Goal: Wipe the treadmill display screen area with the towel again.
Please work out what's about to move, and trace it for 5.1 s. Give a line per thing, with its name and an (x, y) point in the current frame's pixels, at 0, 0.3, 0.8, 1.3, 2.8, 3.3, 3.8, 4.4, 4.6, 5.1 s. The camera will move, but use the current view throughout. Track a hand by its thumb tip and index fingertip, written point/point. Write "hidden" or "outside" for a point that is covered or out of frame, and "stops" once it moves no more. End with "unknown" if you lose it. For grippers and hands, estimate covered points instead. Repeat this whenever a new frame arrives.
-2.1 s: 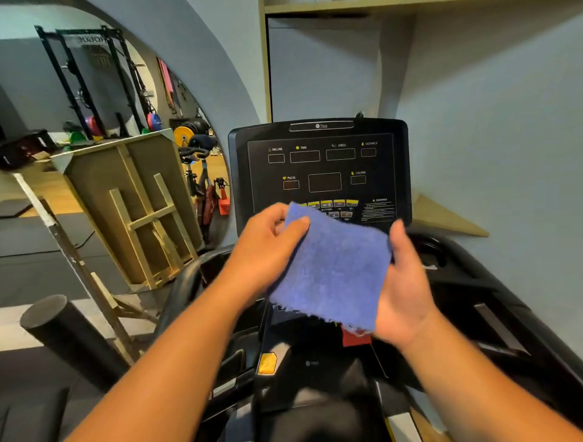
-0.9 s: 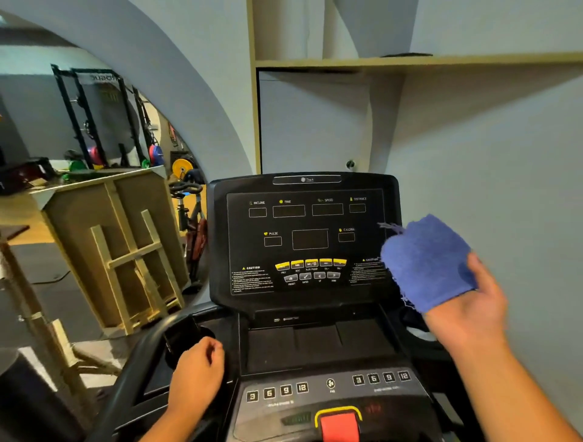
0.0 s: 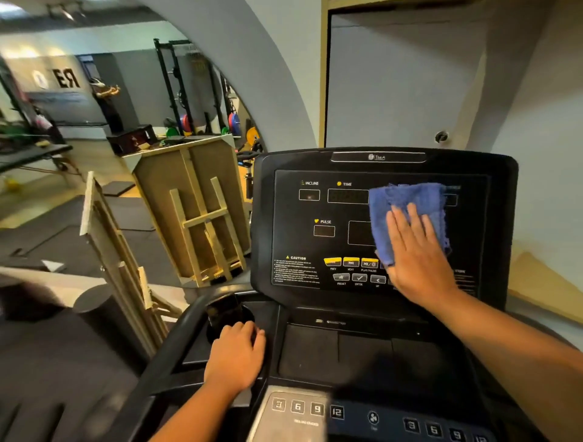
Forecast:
blue towel: (408, 221) (439, 189) (365, 172) (303, 166) (292, 271) (320, 198) (342, 185) (358, 179) (331, 232) (350, 204)
right hand: (384, 254)/(393, 213) (388, 203)/(425, 175) (326, 194)/(352, 161) (275, 191)/(290, 156) (301, 300)/(280, 273) (298, 230)/(301, 196) (322, 215)/(324, 181) (325, 205)/(334, 172) (328, 265)/(315, 233) (341, 237)/(335, 201)

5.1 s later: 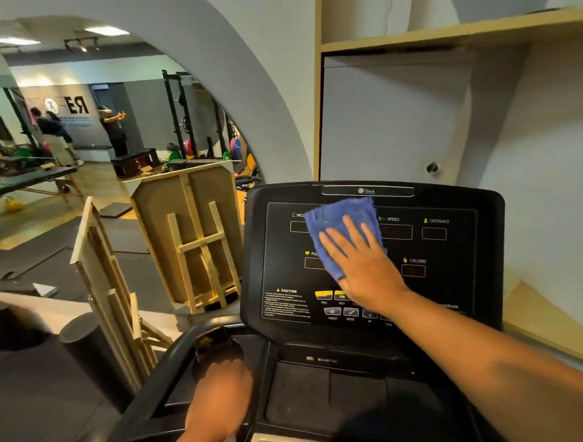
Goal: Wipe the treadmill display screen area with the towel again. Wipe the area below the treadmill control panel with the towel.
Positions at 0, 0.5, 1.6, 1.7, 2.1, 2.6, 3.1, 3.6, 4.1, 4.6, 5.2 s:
blue towel: (344, 235) (348, 243) (352, 259) (415, 260) (362, 306) (337, 323) (392, 320) (456, 341) (485, 412) outside outside
left hand: (251, 364)/(249, 373) (250, 365)/(247, 380) (250, 367)/(249, 378) (250, 367)/(249, 378) (251, 366)/(250, 380) (249, 367)/(248, 383) (250, 365)/(249, 381) (250, 367)/(251, 381) (235, 441)/(243, 404) outside outside
right hand: (335, 269)/(329, 232) (318, 270)/(327, 234) (362, 288)/(342, 257) (412, 293)/(399, 254) (339, 343)/(343, 303) (342, 353)/(323, 323) (355, 343)/(368, 316) (435, 372)/(435, 335) (494, 421)/(493, 413) outside outside

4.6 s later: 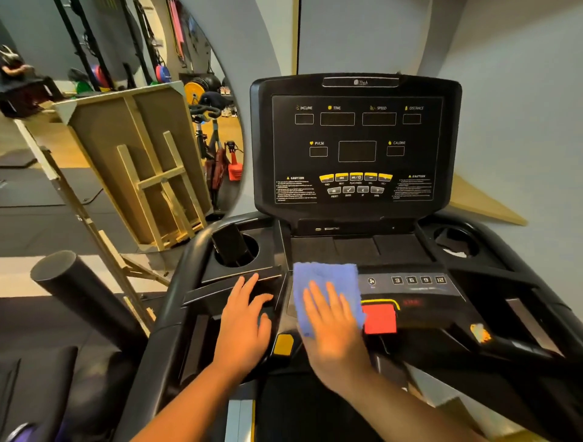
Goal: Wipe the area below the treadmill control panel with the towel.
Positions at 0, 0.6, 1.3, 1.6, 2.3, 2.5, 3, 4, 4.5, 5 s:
blue towel: (327, 297) (447, 296) (433, 288) (309, 296) (419, 287) (397, 295) (423, 279) (318, 294) (434, 278) (385, 286)
left hand: (264, 315)/(271, 296) (258, 320)/(263, 336) (259, 321)/(265, 338) (259, 323)/(262, 341) (261, 321)/(268, 338) (260, 321)/(268, 337) (261, 323)/(269, 339) (257, 324)/(261, 341) (258, 323)/(265, 339) (270, 312)/(280, 319)
right hand: (306, 334)/(303, 296) (409, 300)/(429, 288) (411, 308)/(415, 282) (297, 337)/(293, 305) (407, 319)/(405, 283) (387, 328)/(379, 294) (404, 306)/(409, 274) (305, 326)/(300, 289) (431, 308)/(429, 281) (384, 304)/(372, 301)

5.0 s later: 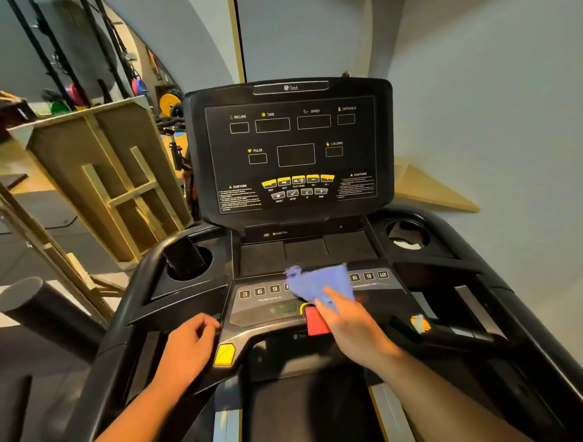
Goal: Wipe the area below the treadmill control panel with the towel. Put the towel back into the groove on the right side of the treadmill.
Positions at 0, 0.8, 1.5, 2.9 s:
blue towel: (322, 285) (440, 316) (474, 336) (466, 345)
left hand: (213, 322)/(222, 328) (415, 274)/(423, 276) (447, 315)/(457, 312) (471, 354)/(452, 325)
right hand: (319, 304)/(312, 301) (468, 305)/(425, 304) (522, 336)/(479, 328) (469, 352)/(471, 328)

